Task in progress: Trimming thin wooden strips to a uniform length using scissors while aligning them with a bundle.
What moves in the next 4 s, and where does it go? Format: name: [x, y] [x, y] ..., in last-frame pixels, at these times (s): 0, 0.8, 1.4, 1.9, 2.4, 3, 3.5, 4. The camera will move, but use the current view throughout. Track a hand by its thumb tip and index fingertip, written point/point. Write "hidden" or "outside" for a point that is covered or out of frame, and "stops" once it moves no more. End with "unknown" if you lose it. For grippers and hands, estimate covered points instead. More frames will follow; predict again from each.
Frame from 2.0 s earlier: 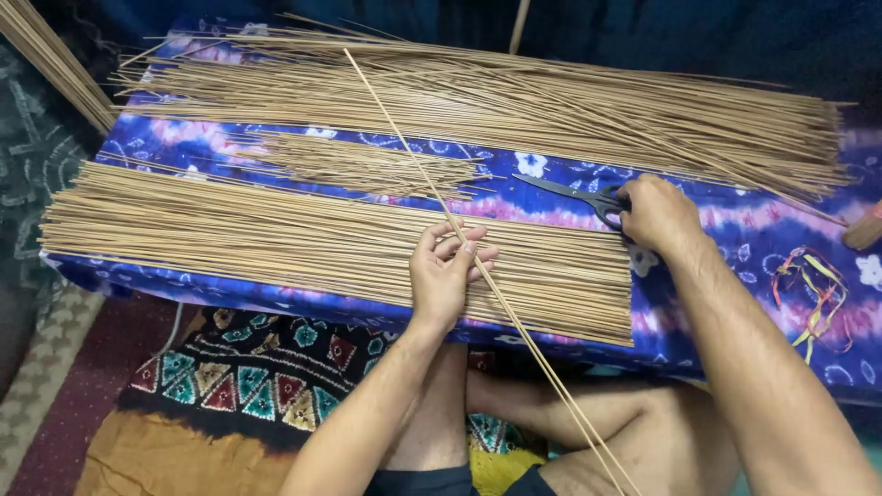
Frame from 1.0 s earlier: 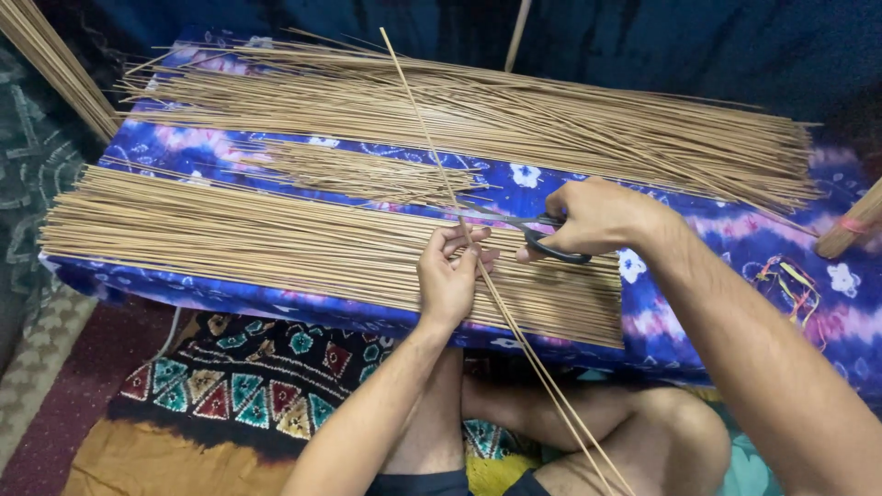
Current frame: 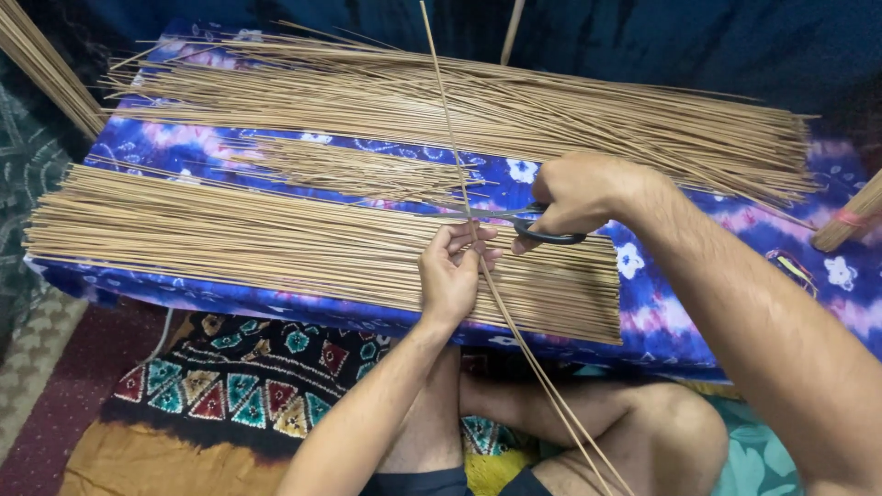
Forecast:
black-handled scissors: [513, 219] [520, 215] [513, 202] [519, 176] [569, 197] [579, 210] stops
pair of thin wooden strips: [493, 287] [493, 288] [497, 288] [540, 358] [535, 349] [533, 287] [626, 314] [686, 332]
left hand: [479, 244]/[477, 225] [476, 244]/[473, 228] [476, 240]/[472, 225] [477, 237]/[472, 220] [466, 235]/[458, 217] [440, 207]/[426, 192] [363, 207]/[305, 206] [507, 290]/[505, 294]
right hand: [522, 245]/[556, 229] [531, 214]/[562, 229] [542, 210]/[543, 208] [529, 192]/[554, 182] [591, 226]/[608, 206] [525, 277]/[508, 279] [557, 292]/[553, 303] [543, 300]/[536, 303]

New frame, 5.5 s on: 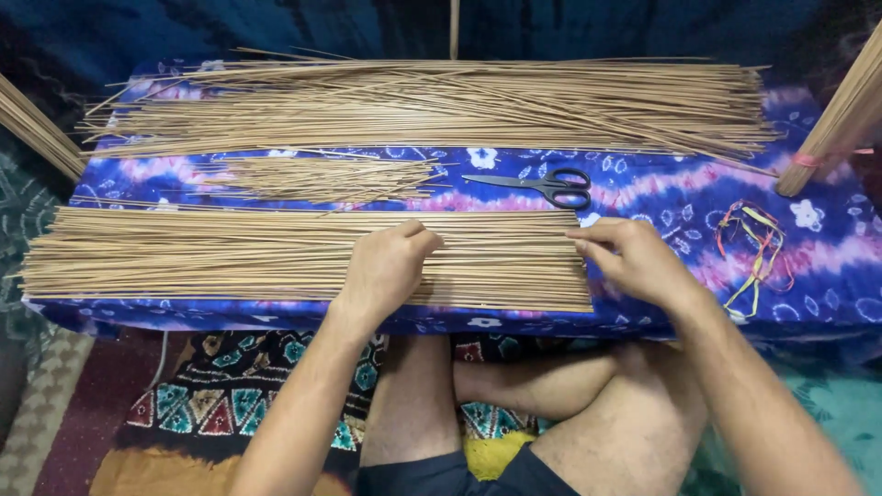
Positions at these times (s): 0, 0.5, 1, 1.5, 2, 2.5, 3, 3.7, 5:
left hand: [423, 242]/[428, 252] [427, 224]/[437, 227] [422, 225]/[427, 228] [422, 235]/[428, 227] [440, 262]/[432, 226] [360, 205]/[360, 196] [359, 190]/[365, 188] [391, 136]/[398, 133] [404, 144]/[414, 125]
right hand: [582, 248]/[570, 243] [597, 233]/[604, 220] [591, 235]/[590, 222] [590, 240]/[588, 230] [554, 280]/[590, 224] [547, 232]/[554, 209] [511, 200]/[516, 184] [489, 165]/[488, 151] [490, 167]/[490, 152]

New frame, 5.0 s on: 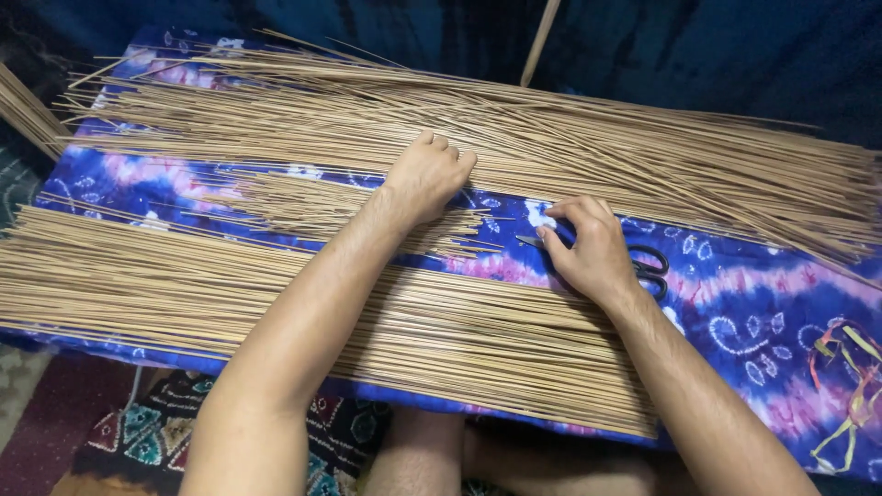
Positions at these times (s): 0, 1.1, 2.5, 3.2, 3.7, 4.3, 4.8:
pair of thin wooden strips: hidden [452, 295] [290, 340] [285, 359] [286, 349] [286, 366] [306, 409]
left hand: [442, 184]/[457, 166] [393, 301]/[407, 311] [489, 355]/[497, 371] [476, 362]/[480, 363] [475, 361]/[471, 359] [468, 379]/[482, 384] [494, 417]/[500, 426]
right hand: [546, 234]/[547, 216] [613, 318]/[611, 311] [655, 389]/[642, 381] [642, 377]/[641, 372] [644, 381]/[642, 376] [666, 392]/[661, 376] [668, 397]/[687, 371]

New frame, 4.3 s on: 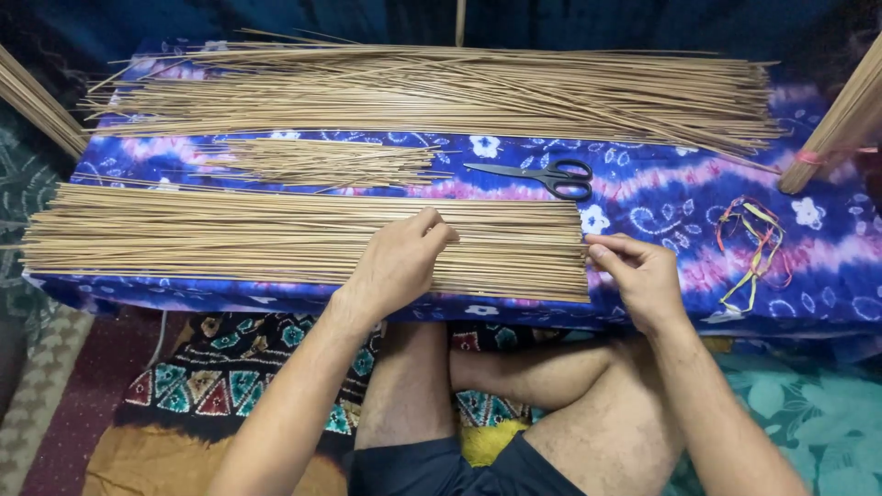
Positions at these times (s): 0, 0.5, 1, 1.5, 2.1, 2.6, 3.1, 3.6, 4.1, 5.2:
pair of thin wooden strips: [296, 244] [314, 276] [312, 277] [335, 274] [366, 266] [464, 262] [545, 276] [608, 308] [624, 325] [532, 331]
left hand: [434, 244]/[443, 243] [453, 261]/[458, 266] [452, 264]/[460, 266] [484, 269]/[487, 275] [475, 262]/[469, 268] [430, 254]/[425, 255] [448, 258]/[442, 255] [484, 273]/[478, 269] [478, 272]/[474, 272] [447, 232]/[447, 220]
right hand: [594, 250]/[589, 238] [599, 257]/[612, 236] [604, 262]/[633, 225] [522, 277]/[513, 269] [532, 284]/[530, 279] [575, 281]/[566, 276] [561, 284]/[547, 277] [526, 292]/[513, 284] [519, 297]/[506, 287] [525, 316]/[503, 304]

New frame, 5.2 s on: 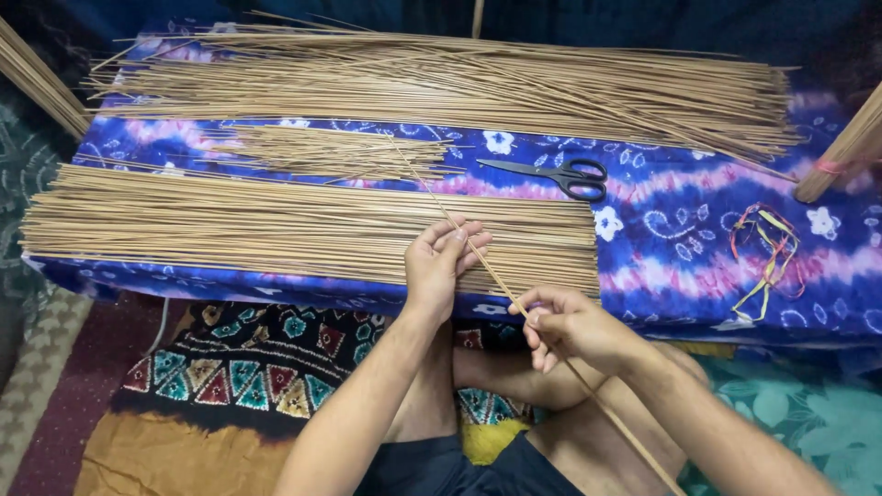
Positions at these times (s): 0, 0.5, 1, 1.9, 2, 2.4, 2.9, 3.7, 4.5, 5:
black-handled scissors: [555, 175] [555, 175] [560, 159] [493, 196] [493, 196] [497, 194] [543, 167] [554, 174] stops
pair of thin wooden strips: [543, 338] [511, 321] [508, 313] [503, 316] [503, 316] [502, 317] [515, 323] [546, 277] [650, 296] [553, 261]
left hand: [461, 233]/[460, 220] [454, 230]/[452, 217] [451, 221]/[452, 209] [457, 225]/[463, 207] [457, 226]/[463, 208] [457, 228]/[463, 210] [450, 221]/[451, 207] [407, 196]/[403, 185] [489, 267]/[496, 249] [419, 253]/[420, 252]
right hand: [536, 321]/[514, 308] [594, 187]/[592, 174] [595, 186]/[604, 172] [498, 232]/[549, 213] [497, 232]/[549, 212] [507, 228]/[551, 206] [563, 185]/[580, 177] [515, 250]/[505, 269] [518, 271]/[517, 279] [570, 265]/[568, 267]

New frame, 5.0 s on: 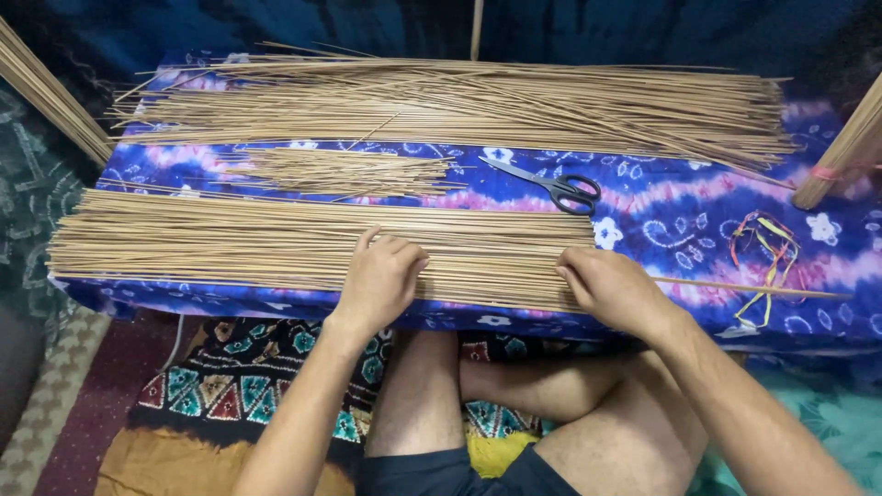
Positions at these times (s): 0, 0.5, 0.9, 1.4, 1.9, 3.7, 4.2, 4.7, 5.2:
pair of thin wooden strips: [551, 269] [463, 259] [384, 263] [332, 244] [339, 255] hidden hidden hidden hidden
left hand: [421, 263]/[422, 262] [443, 260]/[443, 263] [471, 275]/[469, 272] [447, 248]/[448, 249] [474, 264]/[474, 263] unknown
right hand: [568, 271]/[567, 274] [568, 271]/[564, 273] [548, 276]/[545, 275] [617, 259]/[604, 253] [622, 245]/[606, 254] [619, 277]/[605, 268] [622, 279]/[603, 271] [609, 270]/[604, 261] [600, 270]/[599, 264]

